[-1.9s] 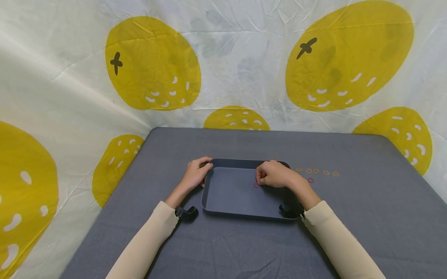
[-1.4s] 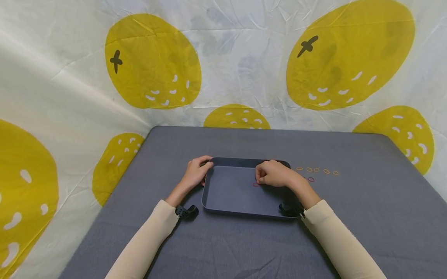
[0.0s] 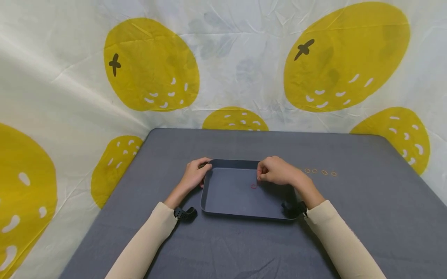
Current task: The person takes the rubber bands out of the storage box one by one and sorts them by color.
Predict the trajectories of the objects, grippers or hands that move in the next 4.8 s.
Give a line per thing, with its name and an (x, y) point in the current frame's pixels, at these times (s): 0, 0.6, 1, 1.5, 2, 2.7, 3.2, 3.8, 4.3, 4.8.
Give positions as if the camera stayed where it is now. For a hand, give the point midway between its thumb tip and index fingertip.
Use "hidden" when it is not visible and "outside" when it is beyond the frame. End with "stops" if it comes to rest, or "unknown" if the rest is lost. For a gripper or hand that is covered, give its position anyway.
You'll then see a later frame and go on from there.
red rubber band: (258, 179) (273, 167) (286, 166) (292, 166) (288, 167) (287, 168) (263, 180) stops
right hand: (264, 179) (279, 171) (292, 169) (298, 168) (294, 170) (294, 171) (291, 174) (293, 172) (290, 173) (285, 178)

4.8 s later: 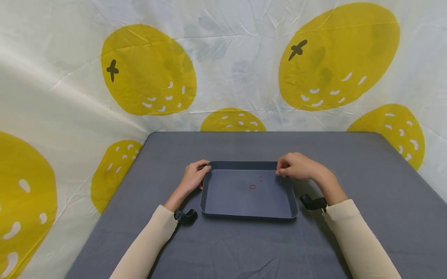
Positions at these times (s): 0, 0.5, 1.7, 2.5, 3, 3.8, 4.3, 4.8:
red rubber band: (261, 179) (261, 179) (261, 179) (261, 179) (261, 179) (263, 179) (274, 166) (276, 166)
right hand: (283, 176) (285, 176) (267, 171) (262, 177) (265, 179) (269, 178) (279, 170) (282, 170)

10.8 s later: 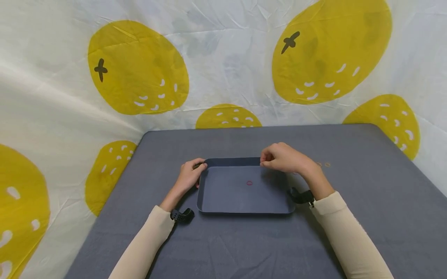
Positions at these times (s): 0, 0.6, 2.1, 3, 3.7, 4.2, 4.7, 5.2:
red rubber band: (262, 161) hidden hidden hidden (269, 178) stops
red rubber band: (249, 183) (249, 183) (250, 183) (255, 176) (303, 167) (312, 175) stops
right hand: (267, 167) (249, 176) (256, 184) (262, 178) (310, 169) (322, 174) (309, 168) (273, 171)

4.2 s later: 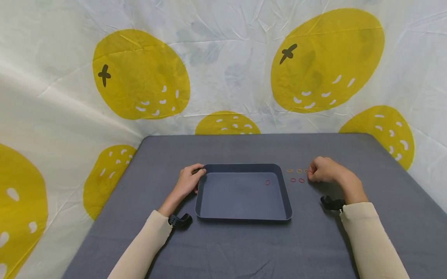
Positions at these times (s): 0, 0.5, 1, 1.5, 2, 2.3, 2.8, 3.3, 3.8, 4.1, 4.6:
red rubber band: (267, 183) (267, 183) (266, 181) (265, 180) (266, 181) (264, 182) (275, 173) (309, 172) (320, 181) stops
right hand: (319, 180) (307, 173) (272, 176) (270, 177) (273, 178) (272, 180) (282, 174) (316, 176) (331, 181) (333, 181) (320, 159)

